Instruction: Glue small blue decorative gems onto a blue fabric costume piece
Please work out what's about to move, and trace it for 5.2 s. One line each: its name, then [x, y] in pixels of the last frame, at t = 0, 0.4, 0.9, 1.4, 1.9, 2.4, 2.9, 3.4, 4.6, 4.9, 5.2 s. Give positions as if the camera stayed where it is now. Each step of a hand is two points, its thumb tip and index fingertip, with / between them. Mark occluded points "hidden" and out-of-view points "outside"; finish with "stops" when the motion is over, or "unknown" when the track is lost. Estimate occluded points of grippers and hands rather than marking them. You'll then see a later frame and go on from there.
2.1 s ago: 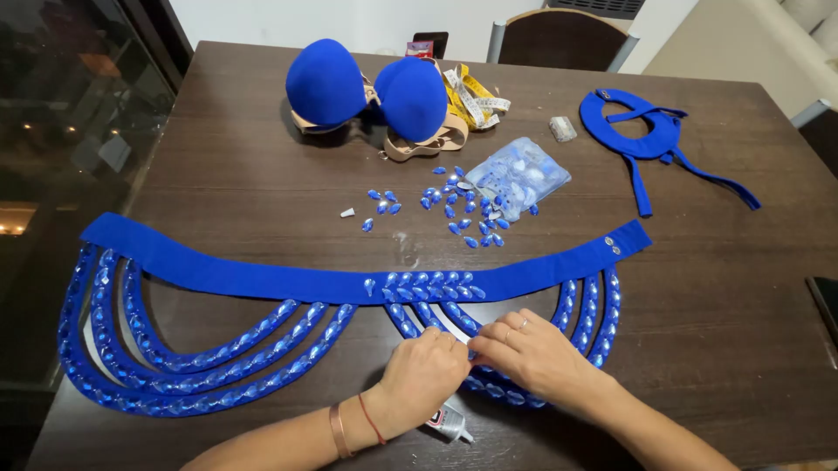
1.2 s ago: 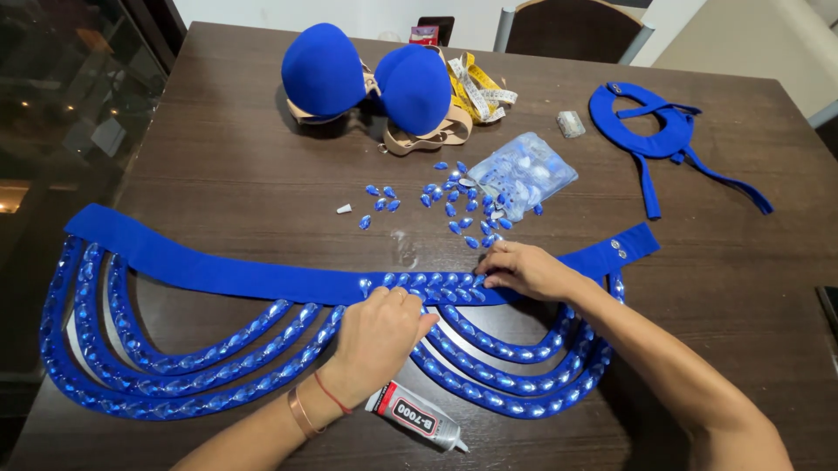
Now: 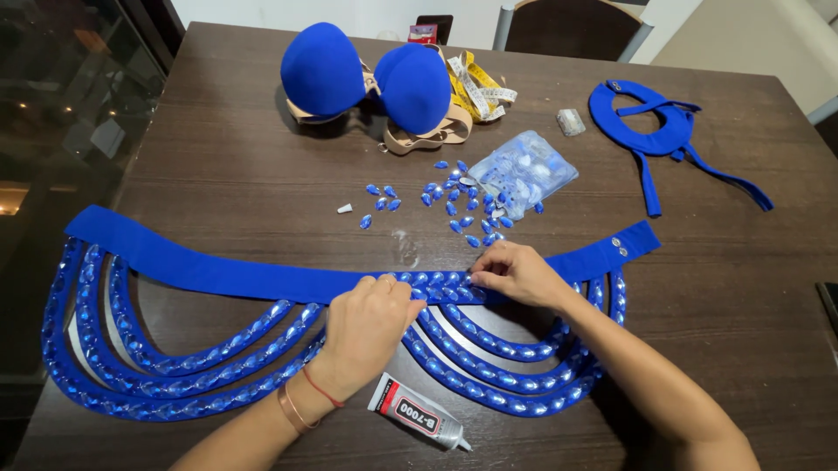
left hand: [423, 300]/[398, 304] [421, 300]/[396, 304] [420, 300]/[396, 303] [419, 300]/[395, 303] [419, 301]/[395, 304] [400, 286]/[380, 287] [371, 268]/[366, 262] [378, 280]/[384, 282] [415, 310]/[409, 288] [415, 312]/[406, 288] [409, 319]/[401, 293]
right hand: [473, 279]/[475, 271] [469, 280]/[471, 274] [492, 264]/[491, 259] [482, 281]/[478, 270] [482, 281]/[479, 273] [485, 280]/[481, 272] [483, 277]/[480, 268] [467, 279]/[466, 270] [435, 282]/[434, 271] [435, 275]/[432, 267] [421, 279]/[420, 270]

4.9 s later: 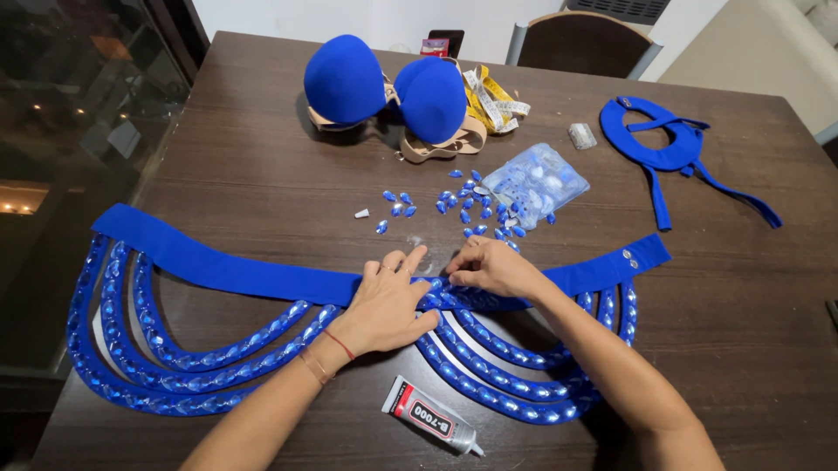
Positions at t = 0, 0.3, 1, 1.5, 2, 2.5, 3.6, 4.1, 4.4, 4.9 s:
B-7000 glue tube: [432, 417] [432, 417] [432, 417] [432, 417] [425, 414] [481, 388] [615, 375] [594, 396] [527, 438] [510, 442]
left hand: [434, 315]/[423, 291] [427, 321]/[418, 296] [429, 326]/[422, 293] [385, 287]/[391, 263] [385, 277]/[398, 276] [436, 231]/[432, 226] [473, 193]/[477, 189] [523, 311]/[525, 302] [475, 387]/[476, 382] [460, 395]/[459, 380]
right hand: [452, 280]/[449, 272] [437, 284]/[437, 274] [434, 281]/[438, 277] [514, 269]/[507, 258] [429, 463]/[431, 385] [492, 401]/[476, 383] [677, 317]/[643, 348] [651, 330]/[564, 325] [557, 398]/[484, 382] [535, 395]/[460, 385]

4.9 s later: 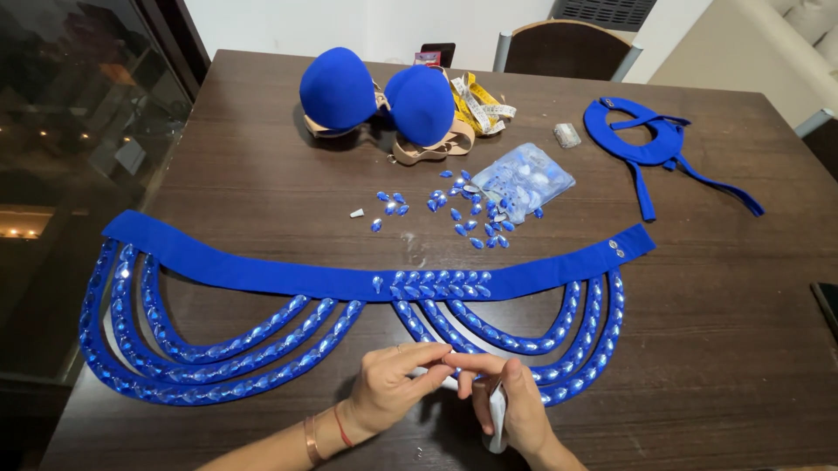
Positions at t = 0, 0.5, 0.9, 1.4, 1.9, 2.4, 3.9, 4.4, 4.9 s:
B-7000 glue tube: [496, 411] [579, 331] [553, 321] [547, 325] [552, 323] [551, 328] [430, 395] stops
blue teardrop gem: [452, 351] [482, 329] [482, 336] [480, 334] [479, 333] [478, 333] [439, 323] hidden hidden
left hand: [447, 366]/[446, 352] [481, 341]/[481, 323] [486, 346]/[485, 329] [483, 346]/[480, 326] [481, 344]/[479, 326] [478, 344]/[475, 325] [449, 324]/[445, 313] [468, 349]/[470, 339] [466, 345]/[479, 332]
right hand: [516, 362]/[448, 360] [678, 287]/[611, 318] [642, 281]/[582, 312] [640, 282]/[576, 317] [647, 285]/[579, 318] [649, 288]/[576, 322] [432, 348]/[417, 325] [457, 365]/[478, 326] [466, 359]/[496, 316]

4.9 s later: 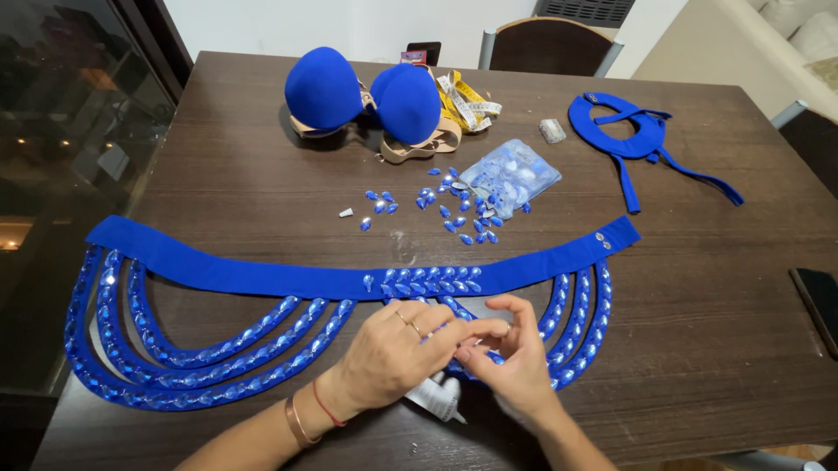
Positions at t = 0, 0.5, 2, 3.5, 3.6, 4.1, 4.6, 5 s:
blue teardrop gem: hidden hidden [460, 311] [489, 278] stops
left hand: [457, 337]/[470, 324] [455, 398]/[472, 392] [455, 320]/[462, 306] [351, 312]/[340, 353] [357, 319]/[378, 321] [374, 341]/[359, 341] [370, 338]/[354, 338] [360, 329]/[347, 326]
right hand: [459, 352]/[487, 309] [470, 408]/[430, 305] [457, 335]/[471, 318] [496, 285]/[496, 274] [494, 286]/[495, 276] [488, 288]/[488, 279] [485, 291]/[487, 277] [503, 265]/[514, 271]

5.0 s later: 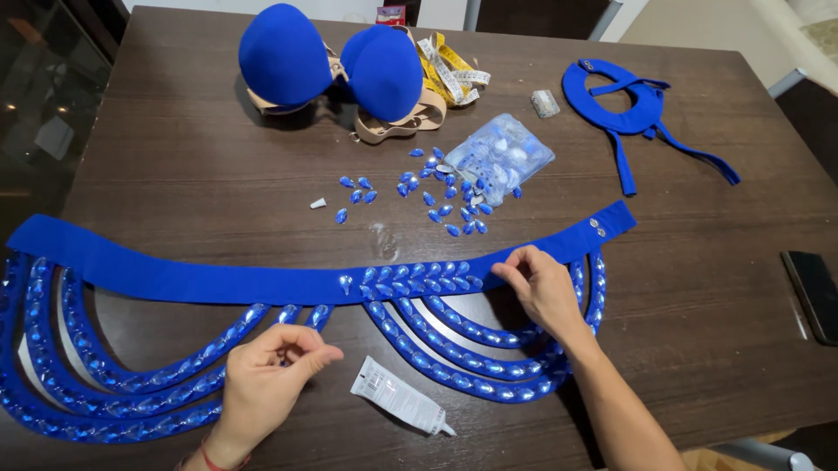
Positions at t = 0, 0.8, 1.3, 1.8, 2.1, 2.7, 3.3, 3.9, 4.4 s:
B-7000 glue tube: [401, 398] [401, 398] [401, 398] [401, 398] [401, 398] [401, 398] [401, 398] [393, 388] [527, 300]
blue teardrop gem: hidden hidden hidden hidden hidden [460, 205] [469, 272] [390, 249] [435, 294]
left hand: [337, 352]/[321, 351] [284, 342]/[316, 374] [281, 342]/[312, 374] [298, 340]/[305, 334] [261, 387]/[269, 398] [423, 294]/[398, 284] [464, 276]/[460, 254] [388, 258]/[389, 236] [435, 306]/[435, 285]
right hand: [496, 266]/[507, 273] [479, 290]/[485, 261] [480, 292]/[489, 259] [495, 200]/[496, 222] [487, 203]/[475, 192] [464, 212]/[480, 186] [475, 284]/[494, 283] [404, 434]/[409, 386] [512, 326]/[507, 303]

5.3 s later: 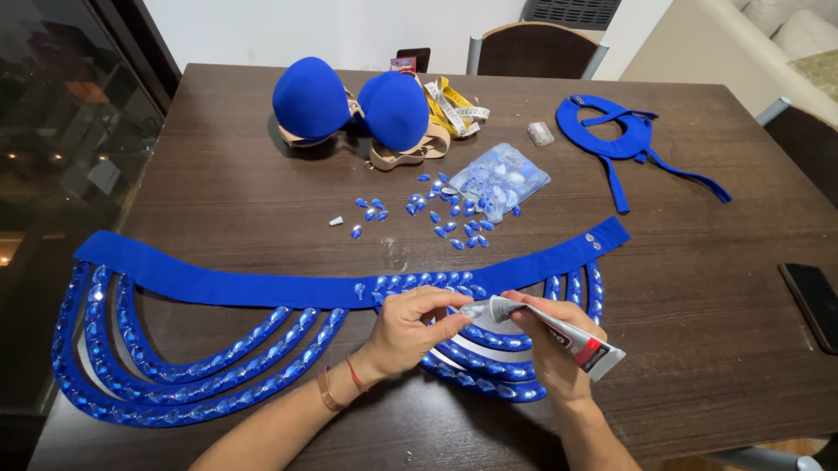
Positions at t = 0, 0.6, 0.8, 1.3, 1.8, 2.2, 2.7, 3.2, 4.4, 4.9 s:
B-7000 glue tube: [557, 332] [553, 337] [558, 335] [555, 340] [560, 337] [565, 343] [426, 403] [414, 410] stops
blue teardrop gem: [471, 310] [473, 313] [473, 311] [473, 311] [473, 313] [470, 312] [436, 272] [450, 280] [478, 330] [496, 280]
left hand: [466, 320]/[469, 302] [469, 323]/[471, 305] [470, 323]/[470, 305] [468, 322]/[470, 305] [468, 323]/[470, 307] [466, 322]/[468, 305] [433, 283]/[432, 264] [444, 290]/[448, 274] [476, 332]/[482, 333] [458, 310]/[462, 313]
right hand: [516, 314]/[522, 304] [516, 315]/[516, 304] [520, 310]/[522, 302] [517, 314]/[513, 304] [522, 307]/[521, 298] [524, 316]/[528, 306] [433, 432]/[416, 366] [475, 329]/[491, 299] [495, 329]/[484, 327] [511, 289]/[499, 281]

